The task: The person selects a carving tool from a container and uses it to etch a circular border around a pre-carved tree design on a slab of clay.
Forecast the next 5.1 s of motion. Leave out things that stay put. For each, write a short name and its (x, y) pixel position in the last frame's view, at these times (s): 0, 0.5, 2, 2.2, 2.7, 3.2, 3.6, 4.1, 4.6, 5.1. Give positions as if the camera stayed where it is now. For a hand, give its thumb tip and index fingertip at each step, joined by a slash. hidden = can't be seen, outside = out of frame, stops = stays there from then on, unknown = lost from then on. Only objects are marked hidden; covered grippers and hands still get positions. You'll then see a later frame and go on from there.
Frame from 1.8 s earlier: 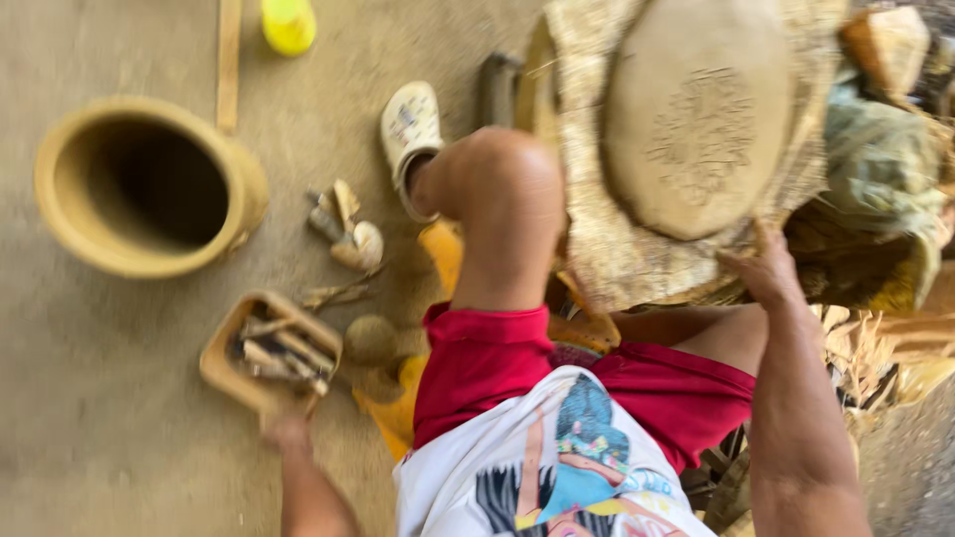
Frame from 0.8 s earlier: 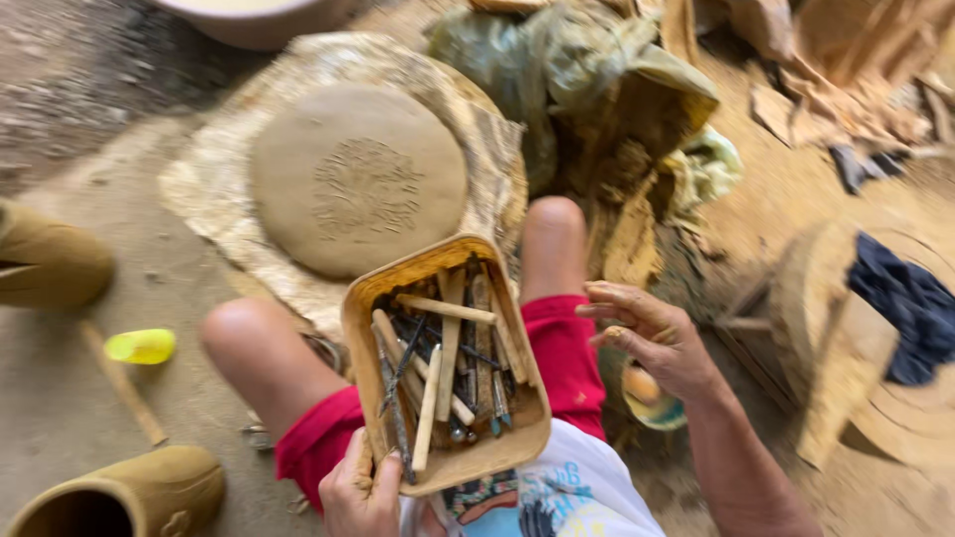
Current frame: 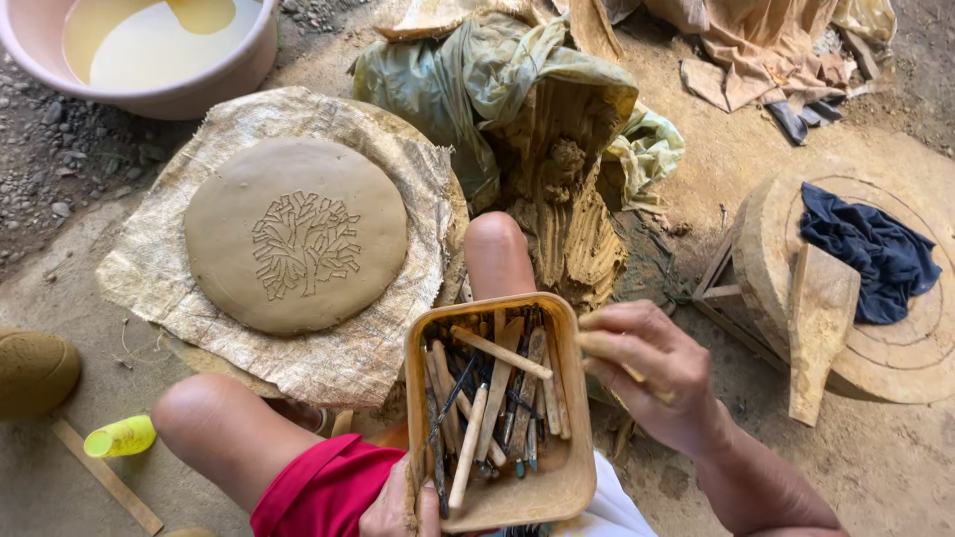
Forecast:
tan rectangular tool container: (500, 413) (510, 396) (509, 413) (505, 403) stops
thin dark carving tool: (455, 388) hidden (600, 319) (597, 354) (572, 414) hidden hidden hidden hidden hidden
pale wooden-handled needle tool: (467, 445) (473, 441) (482, 445) (479, 432) (478, 429) (478, 431) (506, 448) hidden hidden hidden
left hand: (419, 479)/(421, 446) (434, 461)/(430, 424) (435, 454)/(436, 419) (433, 455)/(434, 419) (430, 459)/(426, 423) (431, 462)/(428, 425) stops
right hand: (580, 362)/(579, 346) (484, 405)/(460, 383) (636, 314)/(629, 295) (616, 348)/(609, 345) (591, 412)/(578, 399) (547, 388)/(548, 382) (520, 435)/(487, 421) (564, 432)/(543, 411) (572, 424)/(529, 400) (502, 461)/(457, 438)

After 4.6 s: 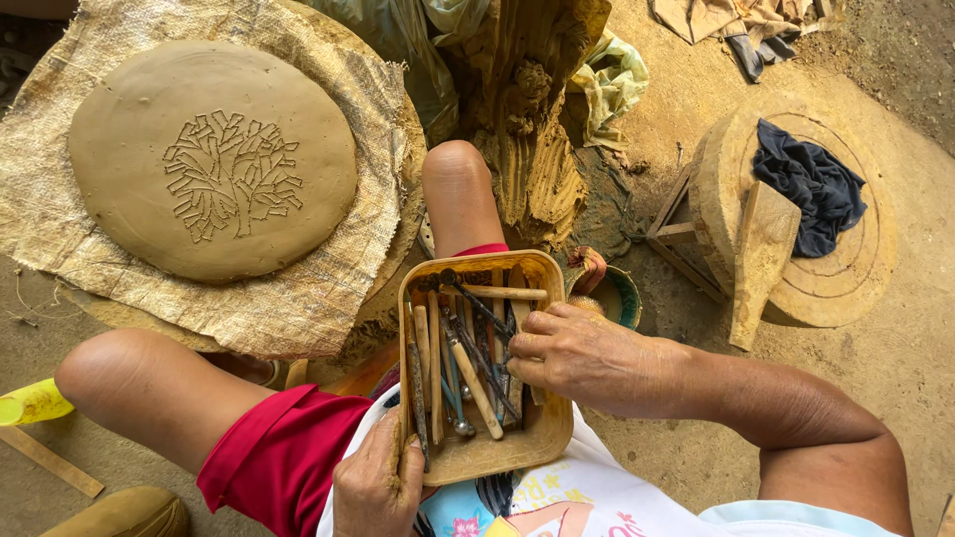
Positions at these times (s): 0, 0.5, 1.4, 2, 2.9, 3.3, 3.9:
right hand: (557, 383)/(512, 363) (486, 427)/(437, 407) (494, 420)/(458, 401) (522, 412)/(494, 389) (496, 415)/(442, 396) (494, 405)/(443, 383) (495, 403)/(461, 376)

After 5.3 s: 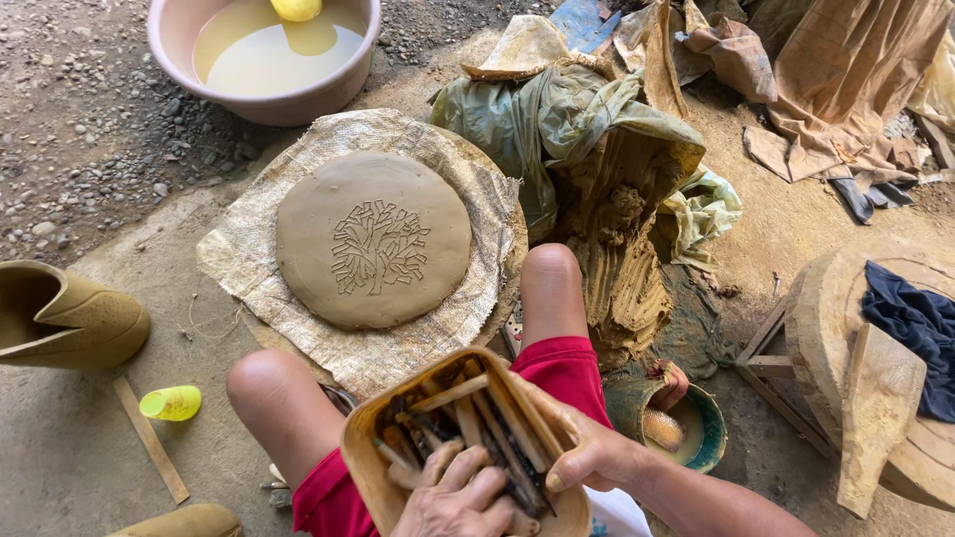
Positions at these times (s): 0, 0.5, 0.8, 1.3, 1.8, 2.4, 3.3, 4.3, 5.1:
tan rectangular tool container: (466, 455) (462, 465) (464, 466) (463, 462) (455, 446) (442, 441) (457, 446) (462, 433) (465, 438)
pale wooden-handled needle tool: hidden hidden hidden (434, 428) (431, 402) (419, 405) (418, 392) (348, 402) (355, 407)
left hand: (502, 520)/(512, 494) (493, 476)/(495, 438) (499, 478)/(515, 436) (470, 512)/(467, 489) (488, 486)/(495, 444) (495, 460)/(507, 416) (441, 435)/(438, 404) (328, 397)/(289, 355) (347, 405)/(325, 392)
right hand: (555, 481)/(493, 378) (554, 497)/(491, 388) (558, 493)/(494, 390) (557, 487)/(494, 386) (548, 476)/(493, 370) (539, 479)/(483, 361) (549, 473)/(492, 361) (537, 444)/(499, 353) (540, 446)/(499, 363)

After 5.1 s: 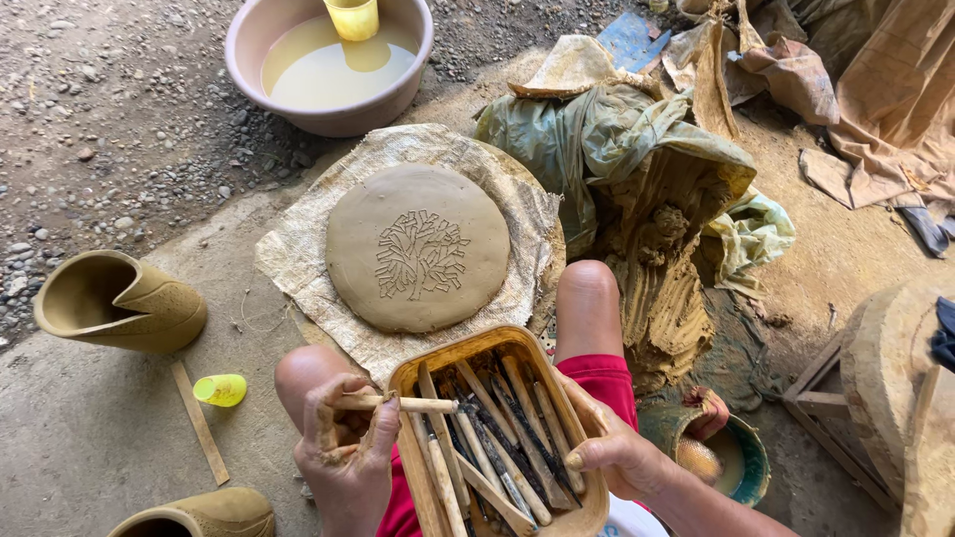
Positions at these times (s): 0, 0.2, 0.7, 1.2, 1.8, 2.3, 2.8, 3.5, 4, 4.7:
tan rectangular tool container: (498, 442) (496, 439) (501, 438) (503, 448) (494, 454) (494, 461) (489, 444) (489, 424) (488, 429) (506, 465)
pale wooden-handled needle tool: (395, 403) (439, 400) (567, 478) (574, 487) (563, 492) (566, 499) (557, 486) (552, 475) (551, 476) (568, 498)
bunch of wooden and dark sculpting tools: hidden hidden hidden hidden hidden hidden hidden (469, 454) (385, 461) (406, 419)
left hand: (388, 400)/(368, 386) (412, 412)/(404, 412) (550, 530)/(564, 498) (496, 519)/(501, 493) (492, 499)/(497, 474) (498, 485)/(505, 441) (448, 486)/(441, 465) (476, 464)/(482, 444) (440, 436)/(427, 403) (438, 407)/(455, 373)
right hand: (574, 456)/(535, 370) (574, 459)/(536, 364) (584, 464)/(541, 365) (592, 475)/(541, 367) (585, 491)/(532, 377) (586, 499)/(530, 383) (577, 461)/(535, 368) (573, 457)/(539, 349) (572, 455)/(538, 355) (583, 470)/(524, 379)

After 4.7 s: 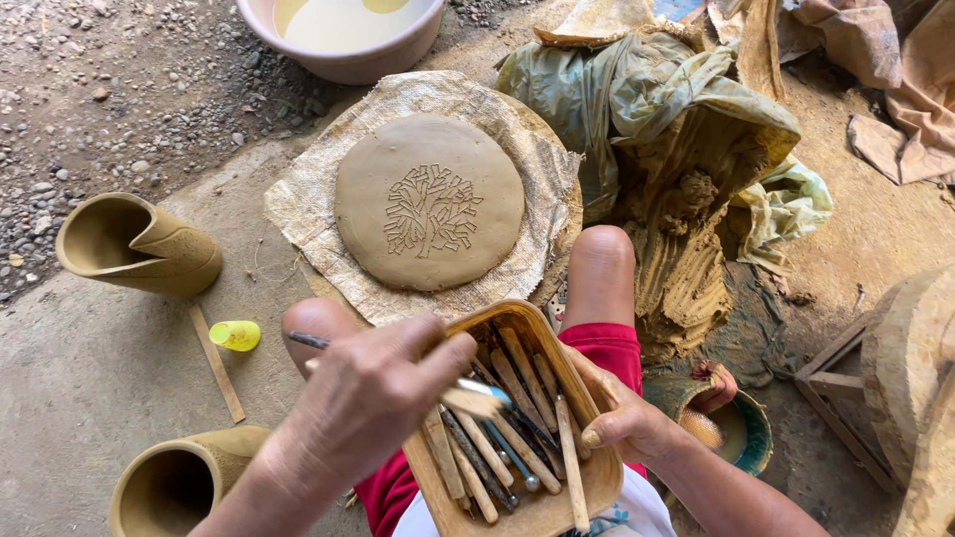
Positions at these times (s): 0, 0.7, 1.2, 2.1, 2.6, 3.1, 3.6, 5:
tan rectangular tool container: (510, 428) (495, 421) (501, 419) (500, 429) (497, 429) (530, 400) (524, 381) (510, 372)
pale wooden-handled needle tool: (571, 464) (567, 456) (571, 463) (574, 470) (558, 462) (581, 440) (571, 411) (512, 400)
bunch of wooden and dark sculpting tools: (410, 377) (466, 427) (471, 448) (453, 464) (485, 398) (353, 333) (381, 362) (379, 368)
left hand: (444, 368)/(462, 334) (491, 437)/(499, 426) (500, 453)/(504, 431) (505, 476)/(502, 455) (491, 382)/(490, 361) (340, 311)/(338, 297) (361, 334)/(361, 319) (360, 348)/(363, 329)
right hand: (589, 438)/(533, 344) (587, 429)/(537, 336) (591, 445)/(535, 340) (594, 458)/(532, 349) (579, 434)/(526, 352) (596, 412)/(565, 339) (578, 379)/(559, 339) (515, 369)/(499, 362)

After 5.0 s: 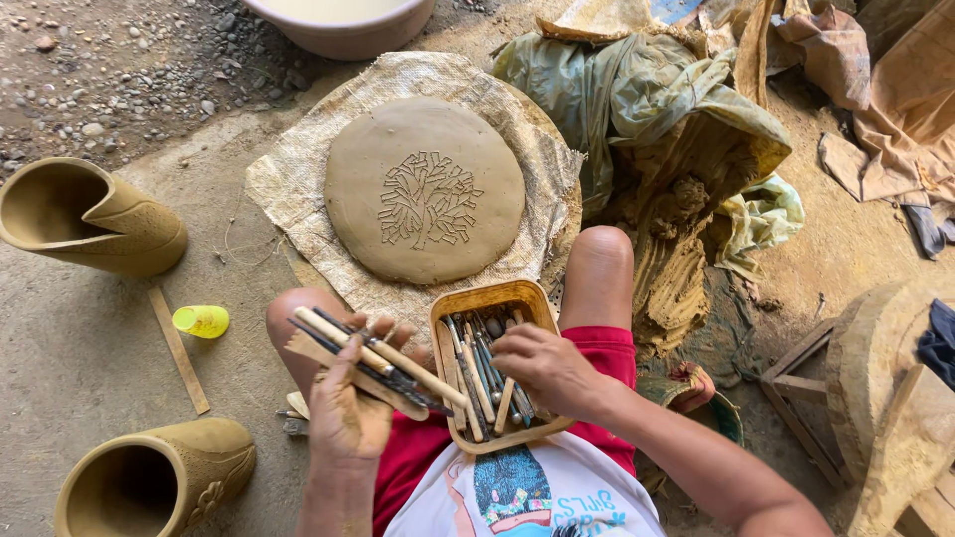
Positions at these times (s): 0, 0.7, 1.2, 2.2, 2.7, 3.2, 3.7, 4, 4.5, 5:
bunch of wooden and dark sculpting tools: (375, 362) (389, 376) (425, 391) (459, 362) (465, 366) (464, 375) (471, 358) (415, 344) (354, 336) (356, 337)
left hand: (356, 341)/(358, 322) (345, 348)/(377, 325) (347, 355)/(415, 330) (468, 337)/(471, 327) (469, 342)/(476, 329) (462, 351)/(466, 337) (487, 358)/(480, 333) (440, 346)/(436, 330) (372, 335)/(376, 324) (374, 335)/(376, 323)
right hand: (510, 368)/(494, 360) (489, 409)/(460, 404) (502, 372)/(490, 359) (475, 285)/(473, 271) (485, 293)/(473, 278) (486, 304)/(473, 289) (458, 319)/(452, 296) (447, 291)/(442, 274) (483, 386)/(449, 384) (485, 385)/(472, 379)

